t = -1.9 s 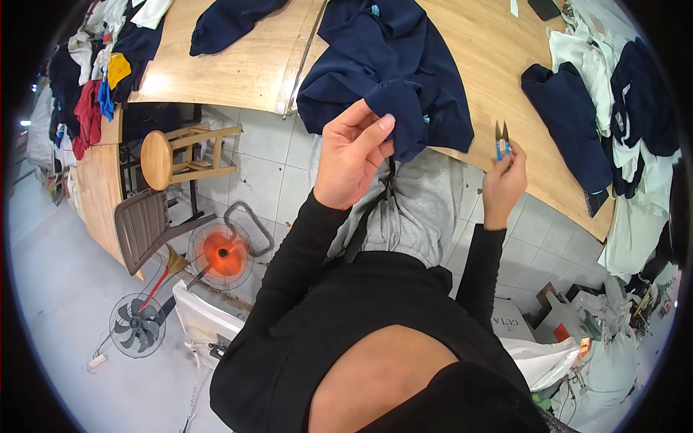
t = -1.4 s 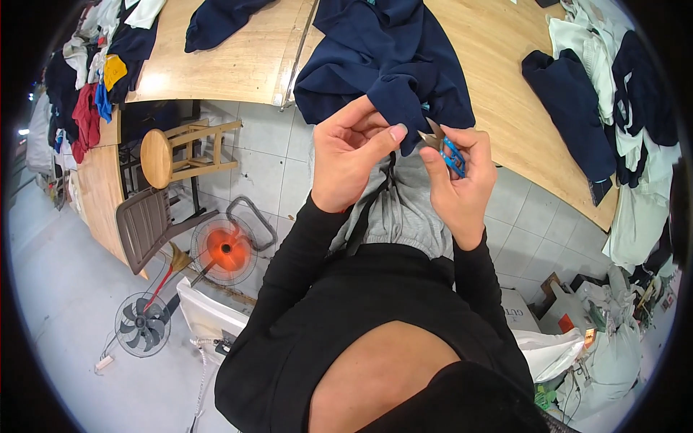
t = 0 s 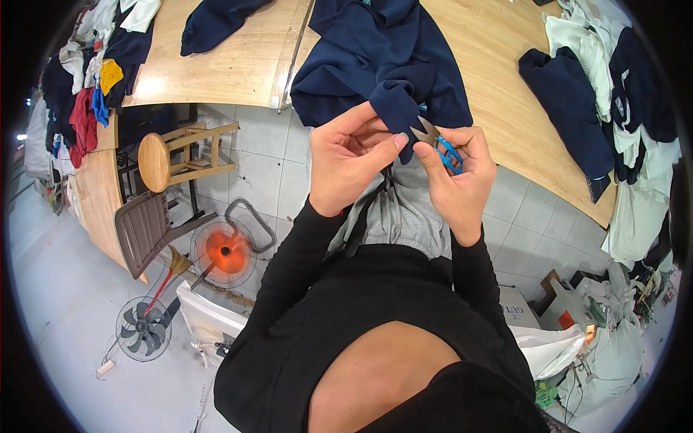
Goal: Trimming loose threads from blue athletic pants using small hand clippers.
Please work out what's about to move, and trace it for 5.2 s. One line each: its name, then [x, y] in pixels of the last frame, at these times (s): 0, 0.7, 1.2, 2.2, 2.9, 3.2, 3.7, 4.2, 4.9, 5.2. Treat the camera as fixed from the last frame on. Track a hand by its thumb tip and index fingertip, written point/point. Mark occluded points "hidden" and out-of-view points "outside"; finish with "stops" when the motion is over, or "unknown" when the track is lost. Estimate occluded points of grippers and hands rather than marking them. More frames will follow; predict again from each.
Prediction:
navy athletic pants: [381, 63] [375, 44] [371, 42] [376, 58] [372, 47] [369, 48] [373, 51] stops
blue thread clippers: [442, 147] [459, 142] [465, 143] [435, 134] [426, 130] stops
left hand: [398, 139]/[394, 99] [402, 131]/[401, 95] [395, 125]/[386, 83] [370, 105]/[349, 67] [372, 109]/[352, 71] [371, 108]/[350, 70] [373, 110]/[354, 71] stops
right hand: [413, 145]/[439, 139] [431, 134]/[451, 115] [433, 125]/[439, 125] [418, 130]/[430, 127] [408, 127]/[421, 126] [404, 125]/[418, 123] [405, 124]/[417, 125] [408, 126]/[418, 128] [409, 126]/[417, 130] [415, 128]/[420, 134]

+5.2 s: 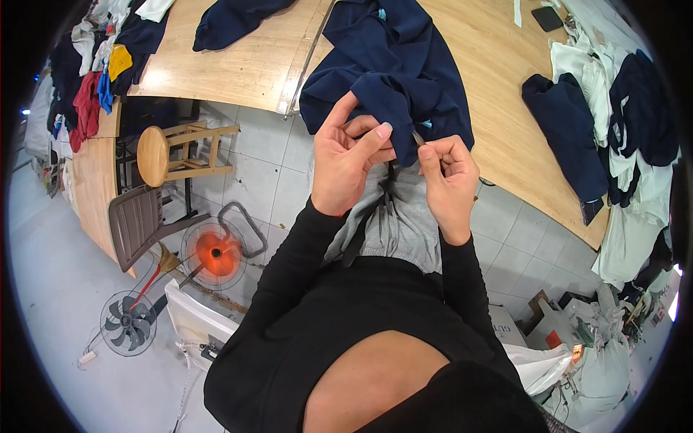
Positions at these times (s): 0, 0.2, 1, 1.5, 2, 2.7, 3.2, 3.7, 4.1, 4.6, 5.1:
blue thread clippers: [427, 150] [434, 147] [441, 148] [444, 165] [483, 170] [445, 155] [450, 151] [444, 158] [444, 158] [517, 140] [522, 122]
left hand: [387, 127]/[370, 88] [389, 131]/[369, 89] [400, 145]/[374, 92] [397, 144]/[372, 91] [392, 137]/[370, 86] [408, 161]/[398, 94] [407, 156]/[392, 91] [404, 153]/[389, 91] [402, 154]/[389, 93] [315, 142]/[320, 129] [367, 78]/[360, 66]
right hand: [420, 148]/[424, 153] [424, 145]/[430, 149] [428, 142]/[437, 147] [420, 145]/[431, 140] [452, 141]/[458, 136] [421, 150]/[444, 146] [432, 148]/[449, 147] [418, 156]/[446, 149] [419, 155]/[445, 152] [512, 144]/[525, 134] [448, 129]/[469, 107]

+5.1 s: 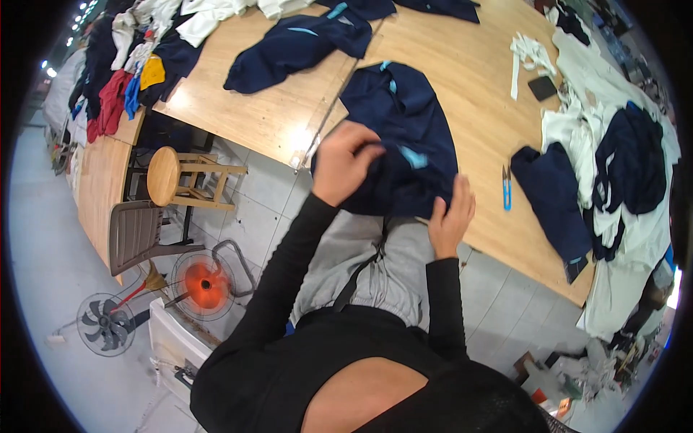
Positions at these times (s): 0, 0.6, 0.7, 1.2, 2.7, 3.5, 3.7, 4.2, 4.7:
navy athletic pants: [392, 146] [375, 132] [383, 136] [366, 157] [397, 168] stops
left hand: [373, 149]/[369, 138] [364, 165]/[354, 161] [360, 145]/[352, 147] [348, 190]/[334, 157] [345, 188]/[343, 165] [347, 183]/[341, 174] [353, 182]/[350, 173] [352, 181]/[348, 177] [345, 173]/[350, 176]
right hand: [440, 198]/[460, 179] [434, 201]/[444, 187] [448, 199]/[455, 192] [413, 220]/[430, 195] [446, 198]/[455, 188] [418, 208]/[434, 184] [419, 191]/[437, 178] [440, 190]/[448, 173] [453, 204]/[453, 188]

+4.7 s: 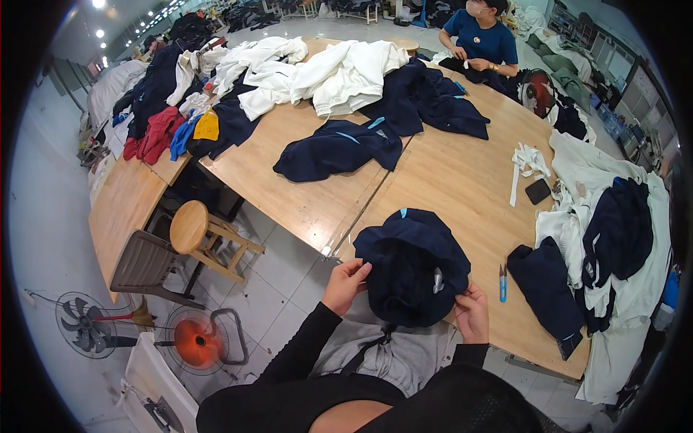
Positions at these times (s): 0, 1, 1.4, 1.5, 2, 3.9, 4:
navy athletic pants: [412, 266] [410, 272] [410, 279] [410, 279] [411, 279] [437, 263] [434, 272]
left hand: [368, 265]/[372, 268] [327, 242]/[336, 247] [317, 244]/[323, 251] [317, 244]/[323, 250] [315, 242]/[323, 249] [403, 281]/[413, 278] [398, 280]/[410, 272]
right hand: [456, 295]/[457, 282] [503, 291]/[497, 286] [509, 300]/[499, 294] [508, 301]/[498, 296] [492, 302]/[489, 311] [414, 298]/[416, 261] [461, 278]/[461, 251]

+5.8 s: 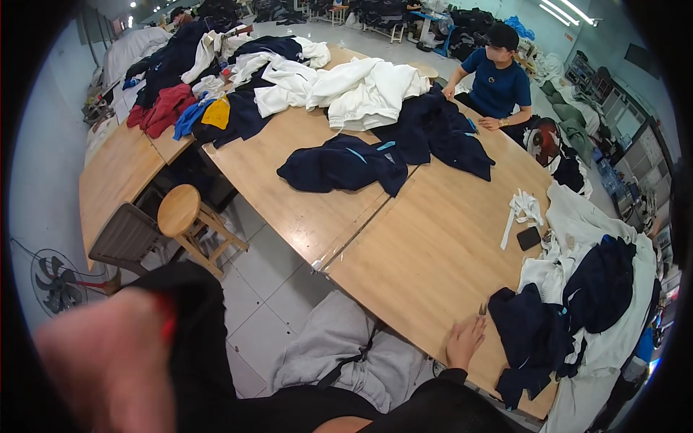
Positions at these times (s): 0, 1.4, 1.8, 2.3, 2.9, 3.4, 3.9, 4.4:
navy athletic pants: [344, 166] [406, 170] [399, 287] [400, 284] [405, 284] [403, 279] [412, 282] [418, 293]
right hand: [455, 322]/[474, 310] [450, 320]/[469, 314] [455, 323]/[475, 316] [466, 340]/[484, 334] [414, 347]/[406, 342] [420, 311]/[423, 307] [416, 350]/[414, 332] [455, 355]/[458, 330]

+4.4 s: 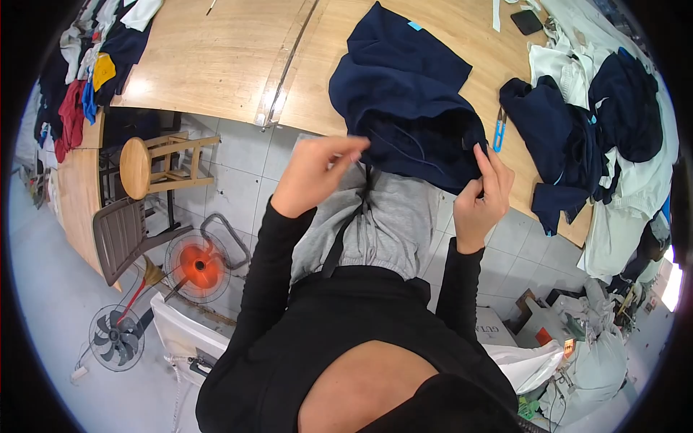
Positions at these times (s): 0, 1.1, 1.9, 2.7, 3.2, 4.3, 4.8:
navy athletic pants: [409, 103] [380, 74] [387, 92] [386, 107] [380, 133] [389, 124] [386, 125]
left hand: [358, 153]/[362, 136] [283, 132]/[273, 113] [317, 150]/[297, 136] [289, 110]/[309, 107] [248, 130]/[262, 129] [250, 118]/[264, 119] [247, 120]/[263, 117]
right hand: [480, 182]/[477, 147] [475, 163]/[486, 139] [473, 167]/[478, 159] [498, 158]/[489, 142] [525, 169]/[521, 149] [514, 175]/[512, 148] [512, 176]/[507, 145]

